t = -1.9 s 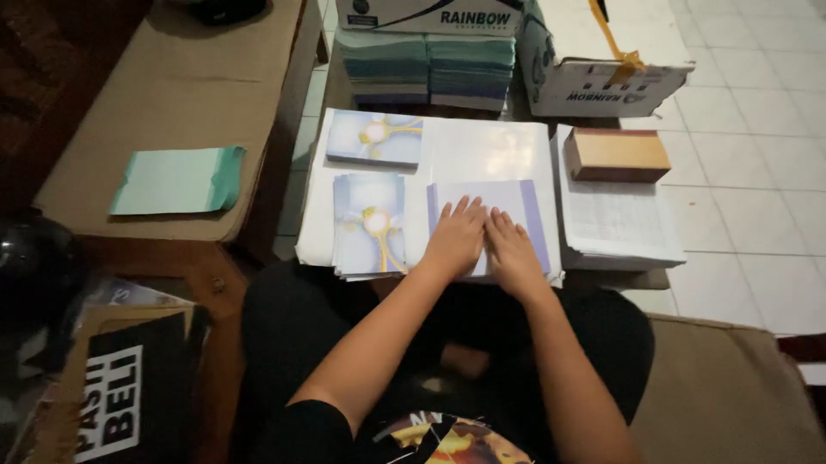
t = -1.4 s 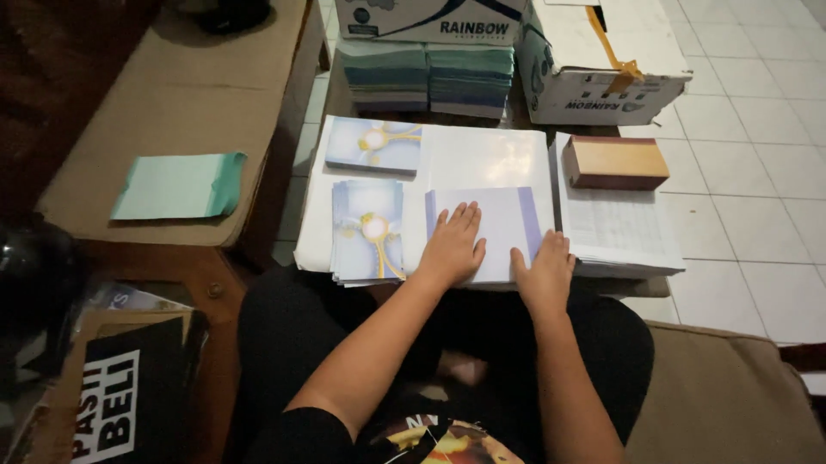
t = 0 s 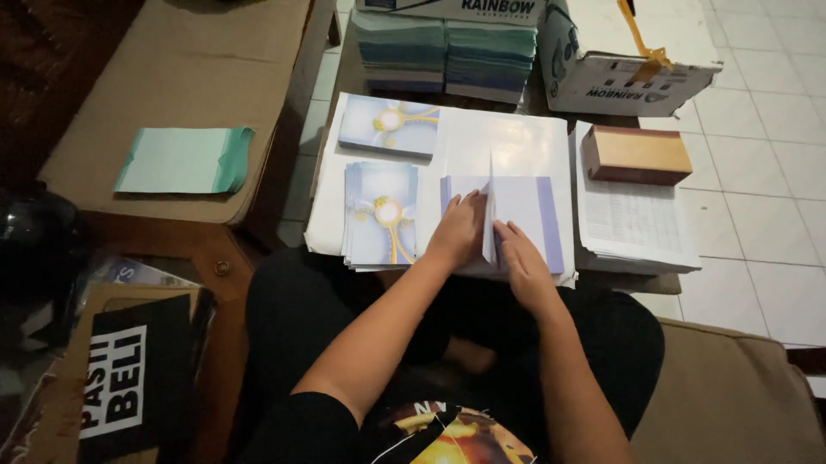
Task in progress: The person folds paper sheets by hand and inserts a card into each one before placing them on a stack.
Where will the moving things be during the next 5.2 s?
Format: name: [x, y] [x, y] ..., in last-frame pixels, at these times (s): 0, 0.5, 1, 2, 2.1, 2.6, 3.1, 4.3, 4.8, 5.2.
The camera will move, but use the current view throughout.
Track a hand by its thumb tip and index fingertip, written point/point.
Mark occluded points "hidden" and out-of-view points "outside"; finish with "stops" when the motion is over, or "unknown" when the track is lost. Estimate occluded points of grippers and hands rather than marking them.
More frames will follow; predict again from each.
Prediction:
lavender printed paper sheet: [485, 226] [466, 222] [464, 223] [465, 221] [467, 222] [467, 224] [464, 224] [383, 212] stops
left hand: [490, 218]/[493, 200] [487, 214]/[500, 182] [484, 210]/[485, 180] [492, 201]/[495, 176] [484, 201]/[496, 175] [487, 208]/[494, 182] [473, 278]/[503, 244] [506, 235]/[511, 205] [503, 232]/[499, 201] [502, 232]/[498, 201]
right hand: [507, 243]/[496, 223] [501, 259]/[493, 225] [499, 216]/[488, 183] [499, 231]/[496, 199] [503, 249]/[499, 216] [496, 241]/[499, 209] [513, 233]/[520, 199] [508, 239]/[511, 208] [508, 238]/[512, 214] [530, 237]/[562, 227]

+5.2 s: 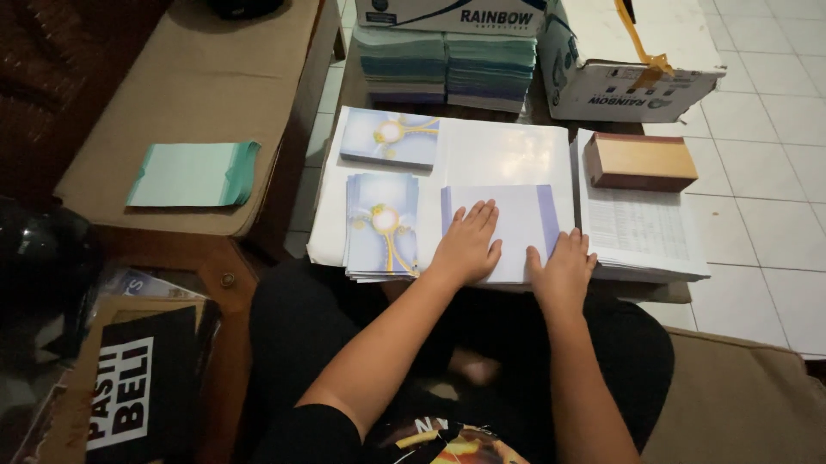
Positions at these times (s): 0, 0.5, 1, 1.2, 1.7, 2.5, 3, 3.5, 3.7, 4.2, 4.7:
lavender printed paper sheet: [501, 232] [497, 230] [500, 228] [500, 227] [502, 226] [494, 223] [479, 220] [462, 222] [461, 227] [464, 230] [464, 234]
left hand: [500, 242]/[496, 211] [498, 241]/[496, 210] [497, 241]/[495, 211] [497, 241]/[495, 211] [495, 240]/[493, 212] [493, 241]/[490, 213] [492, 246]/[497, 214] [487, 226]/[491, 206] [487, 217]/[493, 191] [483, 217]/[484, 188] [485, 218]/[492, 189]
right hand: [529, 247]/[562, 236] [555, 252]/[563, 226] [555, 252]/[574, 220] [554, 256]/[560, 226] [552, 241]/[551, 220] [552, 244]/[555, 229] [496, 254]/[490, 232] [501, 260]/[489, 233] [504, 273]/[491, 240] [502, 223]/[486, 191] [504, 275]/[492, 239]

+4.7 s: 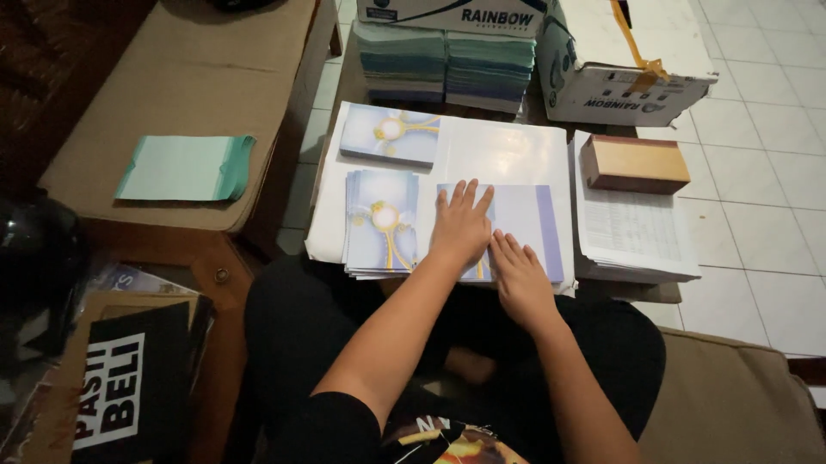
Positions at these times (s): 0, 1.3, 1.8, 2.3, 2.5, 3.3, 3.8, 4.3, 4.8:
lavender printed paper sheet: [465, 233] [461, 232] [464, 233] [461, 249] [423, 200] [383, 220] stops
lavender printed paper sheet: [528, 224] [528, 224] [528, 224] [528, 224] [528, 224] [528, 224] [510, 228] [514, 218] [513, 203]
left hand: [483, 218]/[491, 190] [483, 207]/[493, 184] [503, 257]/[504, 225] [466, 274]/[492, 245] [441, 235]/[460, 207] [500, 238]/[504, 215] [497, 238]/[496, 207] [499, 237]/[495, 212] [489, 209]/[494, 216]
right hand: [501, 275]/[490, 239] [497, 251]/[495, 219] [512, 233]/[502, 234] [513, 234]/[503, 227] [513, 237]/[503, 227] [511, 236]/[503, 228] [525, 239]/[560, 228] [540, 238]/[562, 217] [484, 254]/[490, 214]

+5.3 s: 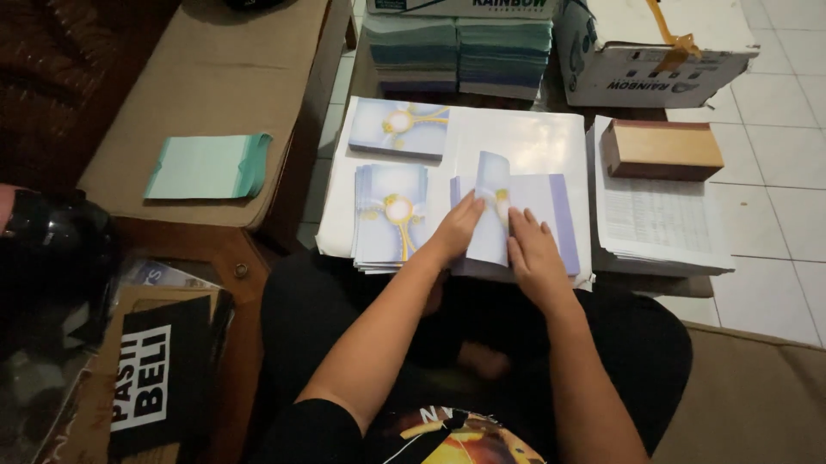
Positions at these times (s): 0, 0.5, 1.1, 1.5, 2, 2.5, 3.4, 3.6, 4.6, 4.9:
lavender printed paper sheet: [489, 214] [473, 227] [473, 226] [474, 226] [471, 223] [471, 225] [474, 233] [472, 230] [391, 228] [391, 228]
left hand: [483, 208]/[488, 192] [484, 222]/[487, 196] [491, 210]/[494, 183] [496, 208]/[503, 177] [482, 202]/[499, 175] [484, 205]/[500, 179] [488, 292]/[507, 247] [477, 267]/[502, 239] [515, 241]/[512, 209] [509, 236]/[504, 204]
right hand: [510, 239]/[509, 211] [511, 253]/[508, 216] [503, 221]/[498, 190] [512, 255]/[506, 221] [513, 266]/[503, 229] [507, 211]/[505, 180] [531, 224]/[521, 217] [534, 226]/[522, 218] [527, 228]/[521, 218] [527, 226]/[523, 215]

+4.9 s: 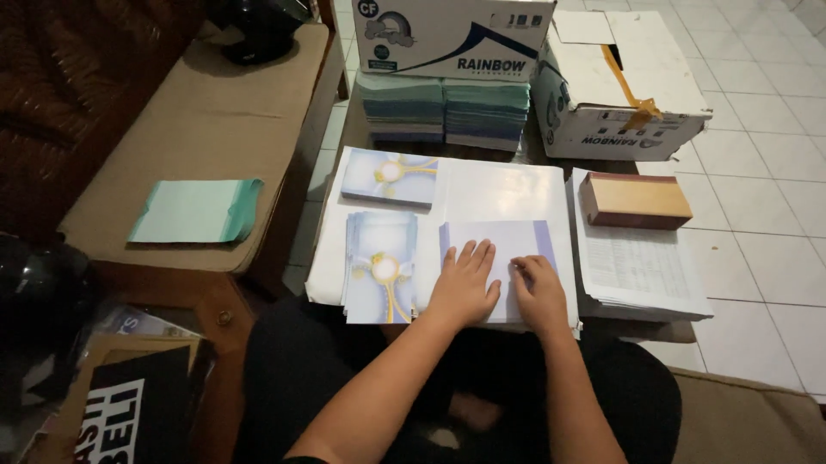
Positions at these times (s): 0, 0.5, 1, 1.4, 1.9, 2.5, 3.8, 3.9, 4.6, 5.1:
lavender printed paper sheet: [498, 269] [497, 270] [494, 265] [474, 259] [465, 269] [468, 267] [454, 312] [453, 311] [384, 273] [382, 273]
left hand: [498, 281]/[492, 250] [497, 283]/[494, 251] [496, 282]/[492, 252] [481, 278]/[483, 254] [490, 258]/[492, 228] [485, 240]/[487, 218] [461, 398]/[488, 310] [461, 358]/[485, 314] [421, 319]/[412, 282] [503, 283]/[509, 254]
right hand: [515, 270]/[511, 260] [540, 285]/[560, 272] [539, 280]/[556, 261] [499, 296]/[491, 268] [504, 308]/[493, 273] [500, 255]/[491, 221] [515, 285]/[501, 255] [516, 287]/[501, 254] [511, 286]/[503, 256] [508, 286]/[503, 256]

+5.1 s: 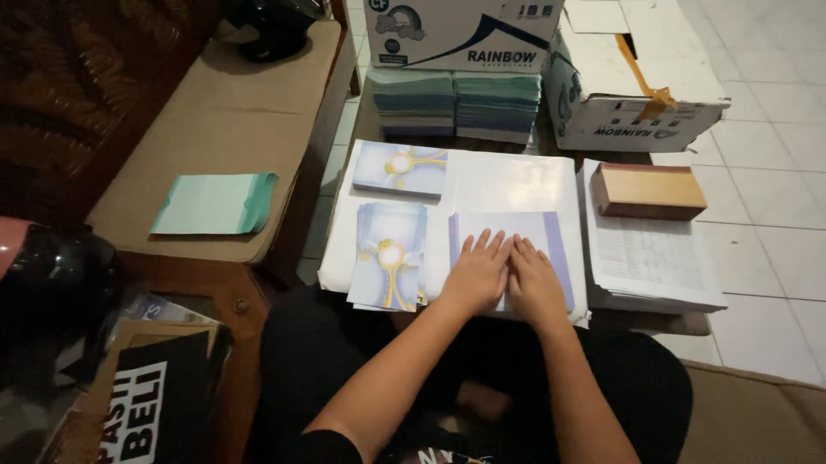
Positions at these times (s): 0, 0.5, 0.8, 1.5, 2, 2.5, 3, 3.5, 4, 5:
lavender printed paper sheet: [511, 260] [511, 260] [521, 261] [497, 250] [469, 272] [462, 265] [453, 265] [460, 267] [456, 263] [478, 255]
left hand: [506, 269]/[512, 242] [504, 263]/[502, 234] [503, 265]/[501, 234] [499, 277]/[498, 241] [486, 258]/[493, 230] [487, 254]/[483, 226] [489, 251]/[482, 222] [491, 237]/[494, 215] [491, 232]/[494, 214] [503, 269]/[506, 241]
right hand: [512, 274]/[507, 245] [527, 272]/[530, 251] [545, 275]/[571, 260] [505, 277]/[500, 254] [508, 286]/[499, 253] [502, 257]/[491, 226] [508, 280]/[495, 246] [507, 284]/[496, 252] [500, 249]/[495, 219] [511, 303]/[507, 266]

